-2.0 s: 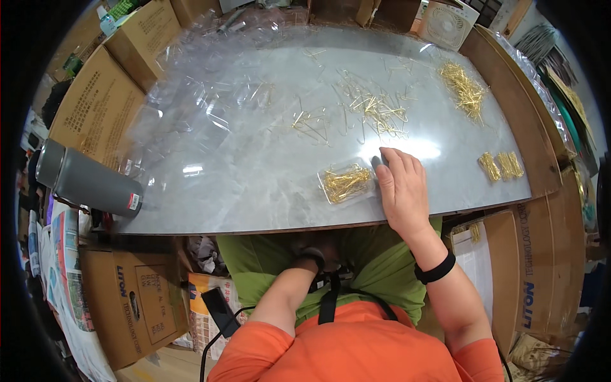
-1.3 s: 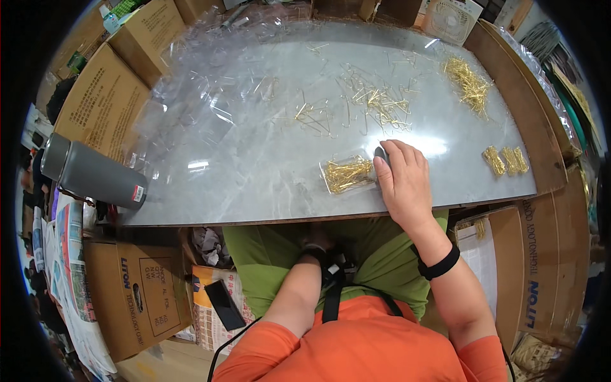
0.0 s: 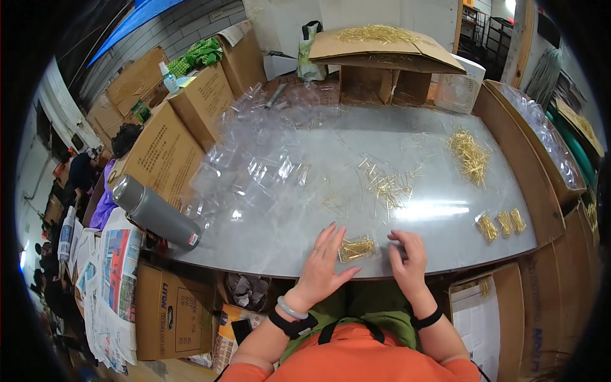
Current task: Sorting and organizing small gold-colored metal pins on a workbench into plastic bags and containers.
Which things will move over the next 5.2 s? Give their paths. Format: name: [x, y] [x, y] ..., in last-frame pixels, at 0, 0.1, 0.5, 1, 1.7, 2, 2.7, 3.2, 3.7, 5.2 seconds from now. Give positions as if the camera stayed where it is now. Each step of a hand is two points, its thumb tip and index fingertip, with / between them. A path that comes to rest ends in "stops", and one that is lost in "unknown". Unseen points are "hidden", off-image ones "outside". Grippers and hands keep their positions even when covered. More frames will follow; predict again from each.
clear plastic tray of gold pins: [357, 249] [359, 248] [360, 251] [358, 256] [358, 255] [360, 256] [356, 256] [355, 257] [348, 255] [335, 207]
small bunch of loose gold pins: [390, 187] [390, 187] [390, 187] [390, 187] [390, 187] [390, 187] [390, 187] [390, 187] [390, 187] [384, 222]
small dark gray magnet: [401, 251] [400, 254] hidden hidden hidden hidden hidden hidden hidden [386, 238]
left hand: [354, 265]/[343, 229] [359, 265]/[349, 228] [362, 269]/[353, 234] [361, 275]/[354, 235] [364, 275]/[349, 235] [365, 276]/[354, 238] [362, 275]/[353, 239] [358, 277]/[352, 234] [355, 281]/[339, 226] [328, 268]/[318, 245]
right hand: [392, 247]/[394, 233] [392, 252]/[392, 240] [377, 264]/[378, 245] [376, 248]/[375, 231] [382, 261]/[385, 256] [379, 245]/[381, 235] [370, 257]/[368, 244] [364, 258]/[367, 237] [356, 261]/[358, 234] [384, 244]/[386, 225]

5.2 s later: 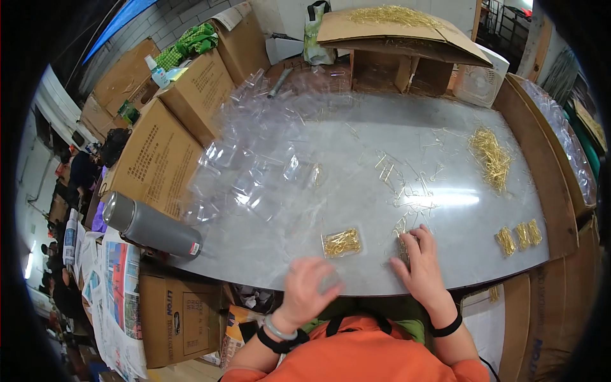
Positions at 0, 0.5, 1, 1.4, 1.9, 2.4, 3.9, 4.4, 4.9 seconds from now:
small bunch of loose gold pins: [402, 233] [388, 248] [375, 269] [378, 267] [387, 267] [370, 267] stops
small dark gray magnet: [403, 250] [395, 257] [387, 263] hidden hidden hidden hidden hidden hidden
left hand: [340, 283]/[331, 261] [367, 286]/[359, 247] [376, 282]/[374, 233] [373, 282]/[376, 237] [377, 282]/[382, 248] [364, 284]/[364, 232] [363, 284]/[364, 238] [357, 289]/[363, 250] [365, 281]/[363, 244]
right hand: [400, 256]/[405, 237] [401, 272]/[401, 250] [395, 280]/[390, 263] [378, 274]/[388, 229] [393, 280]/[395, 250] [378, 279]/[379, 250] [377, 279]/[375, 254] [380, 283]/[376, 264] [383, 281]/[377, 265]

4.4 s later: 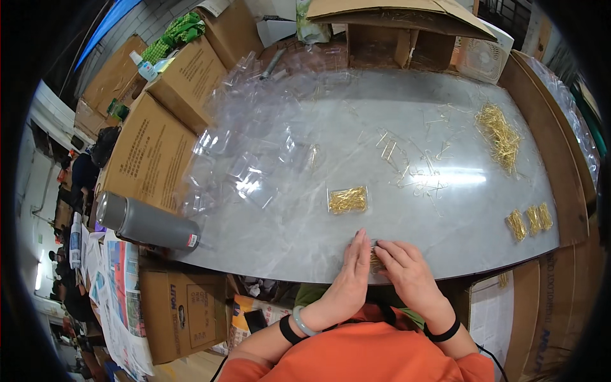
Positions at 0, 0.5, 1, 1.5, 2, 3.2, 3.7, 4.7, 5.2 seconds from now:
clear plastic tray of gold pins: [347, 200] [347, 200] [347, 200] [339, 207] [362, 317] [370, 257] [376, 243] [384, 249] [383, 249]
small bunch of loose gold pins: [375, 259] [374, 257] [385, 250] [387, 247] [377, 253] hidden hidden hidden hidden
small dark gray magnet: hidden hidden [395, 248] [406, 243] hidden hidden hidden hidden hidden
left hand: [360, 276]/[365, 236] [368, 268]/[365, 229] [318, 205]/[317, 205] [322, 202]/[323, 208] [346, 302]/[347, 308] [356, 251]/[347, 224] [370, 264]/[362, 227] [373, 275]/[363, 233] [374, 278]/[362, 234]
right hand: [384, 269]/[380, 250] [387, 268]/[380, 251] [403, 258]/[398, 245] [402, 254]/[399, 241] [394, 259]/[387, 245] [389, 253]/[378, 239] [390, 252]/[401, 219] [409, 246]/[409, 234] [383, 268]/[403, 236]

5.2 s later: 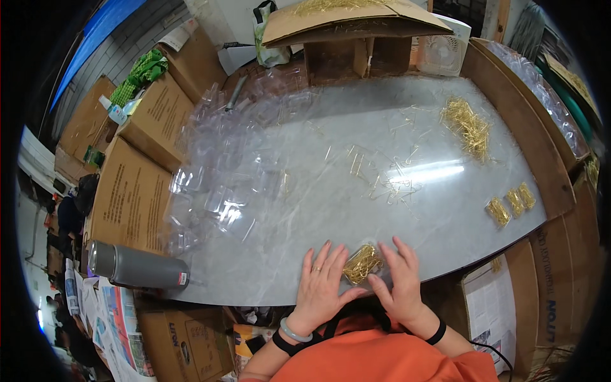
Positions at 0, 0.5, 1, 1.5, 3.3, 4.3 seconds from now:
left hand: [362, 290]/[343, 250] [356, 290]/[336, 246] [360, 293]/[347, 252] [364, 294]/[348, 253] [367, 290]/[344, 244] [335, 287]/[309, 238]
right hand: [369, 279]/[383, 246] [348, 269]/[360, 244] [357, 288]/[367, 249] [369, 279]/[372, 247] [373, 289]/[378, 262] [360, 284]/[365, 255]

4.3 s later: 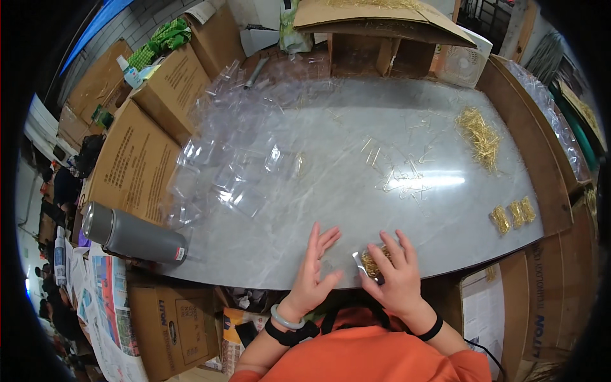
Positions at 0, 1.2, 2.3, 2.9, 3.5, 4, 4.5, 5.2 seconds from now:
clear plastic tray of gold pins: [374, 262] [471, 226] [474, 231] [476, 227] [490, 281] [451, 293] [452, 286] [465, 283]
clear plastic tray of gold pins: [499, 220] [499, 220] [499, 220] [499, 214] [514, 264] [469, 284] [470, 279] [479, 276]
left hand: [340, 275]/[319, 222] [356, 274]/[352, 235] [349, 275]/[347, 239] [346, 274]/[345, 240] [340, 269]/[339, 237] [340, 264]/[339, 234] stops
right hand: [364, 274]/[373, 245] [462, 233]/[479, 216] [499, 232]/[493, 239] [493, 230]/[488, 238] [507, 284]/[504, 290] [463, 297]/[461, 300] [467, 291]/[463, 296] [524, 238]/[518, 240]

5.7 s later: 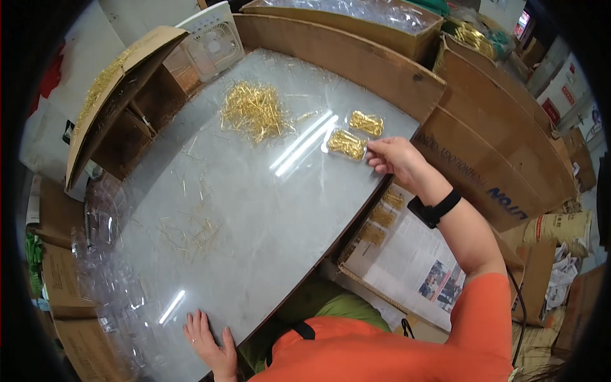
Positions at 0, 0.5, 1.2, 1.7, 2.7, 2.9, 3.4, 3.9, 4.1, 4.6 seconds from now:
clear plastic tray of gold pins: [347, 144] [387, 194] [365, 265] [357, 259] [365, 264] [358, 258] stops
left hand: [224, 331]/[202, 314] [218, 332]/[199, 315] stops
right hand: [368, 143]/[366, 150] [409, 195]/[405, 200] [378, 267]/[376, 271] [368, 263]/[367, 267] [376, 268]/[375, 270] [371, 264]/[370, 267] [370, 265]/[368, 267] [375, 264]/[373, 266] [374, 267]/[373, 268] [371, 263]/[369, 266]

